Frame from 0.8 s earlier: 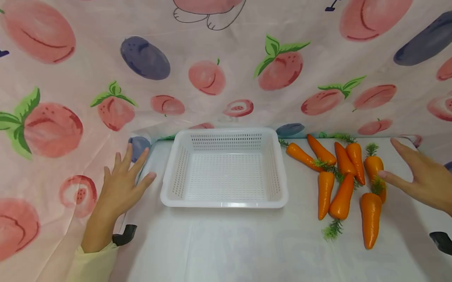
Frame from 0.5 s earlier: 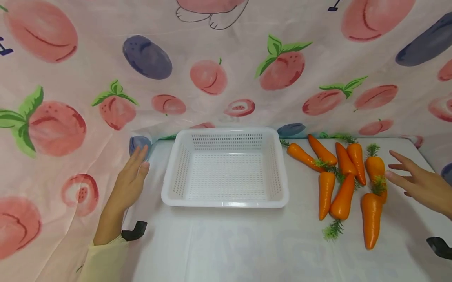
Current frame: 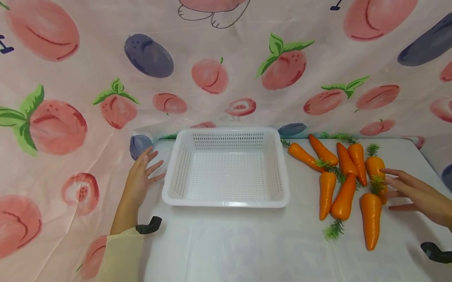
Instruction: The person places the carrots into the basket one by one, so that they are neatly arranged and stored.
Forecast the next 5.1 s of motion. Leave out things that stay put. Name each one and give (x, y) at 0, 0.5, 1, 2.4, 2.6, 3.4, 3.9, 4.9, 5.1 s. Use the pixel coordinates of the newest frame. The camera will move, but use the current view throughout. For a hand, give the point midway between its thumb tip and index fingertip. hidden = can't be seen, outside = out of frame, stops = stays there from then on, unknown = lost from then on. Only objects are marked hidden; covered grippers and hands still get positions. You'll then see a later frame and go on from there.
orange toy carrot with green top: (371, 219) (375, 226) (377, 225) (373, 192) (367, 187) (335, 169) (322, 161) (295, 157) (287, 156)
left hand: (153, 149) (169, 151) (174, 152) unknown
right hand: (385, 175) (368, 188) (366, 188) (369, 156) (366, 153) (335, 136) (323, 129) (294, 124) (286, 124)

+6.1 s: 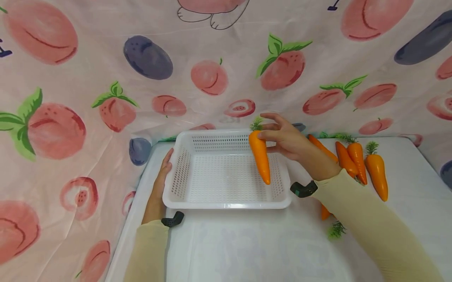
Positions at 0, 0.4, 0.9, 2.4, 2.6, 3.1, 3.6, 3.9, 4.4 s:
orange toy carrot with green top: (260, 155) (251, 155) (242, 155) (244, 157) (228, 184) stops
right hand: (260, 124) (252, 123) (243, 124) (246, 127) (249, 127) (249, 129) (257, 130) (266, 130) (285, 133)

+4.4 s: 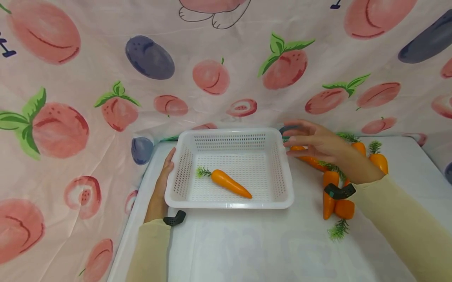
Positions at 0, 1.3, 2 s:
right hand: (287, 132) (357, 131) (378, 138)

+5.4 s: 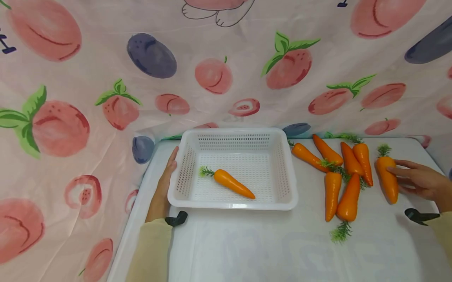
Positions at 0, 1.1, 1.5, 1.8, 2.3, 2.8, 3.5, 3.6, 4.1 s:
orange toy carrot with green top: hidden (376, 167) (368, 163) (362, 159) (356, 159) (348, 157) (334, 151) (332, 150) (323, 147)

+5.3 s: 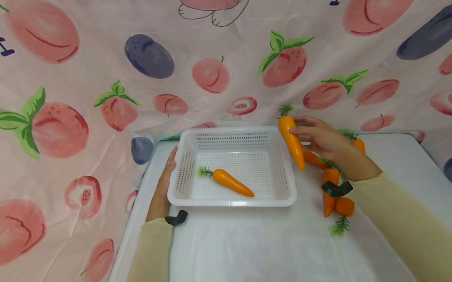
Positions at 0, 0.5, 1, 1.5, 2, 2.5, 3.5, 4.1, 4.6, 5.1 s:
orange toy carrot with green top: (292, 141) (278, 143) (265, 145) (256, 148) (254, 149) (253, 149) (246, 173) stops
right hand: (290, 125) (275, 127) (262, 130) (253, 133) (251, 134) (251, 133) (259, 131) (276, 128) (304, 121) (331, 119)

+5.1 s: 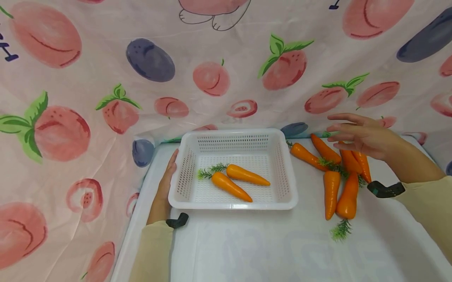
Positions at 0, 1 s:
right hand: (331, 121) (362, 128)

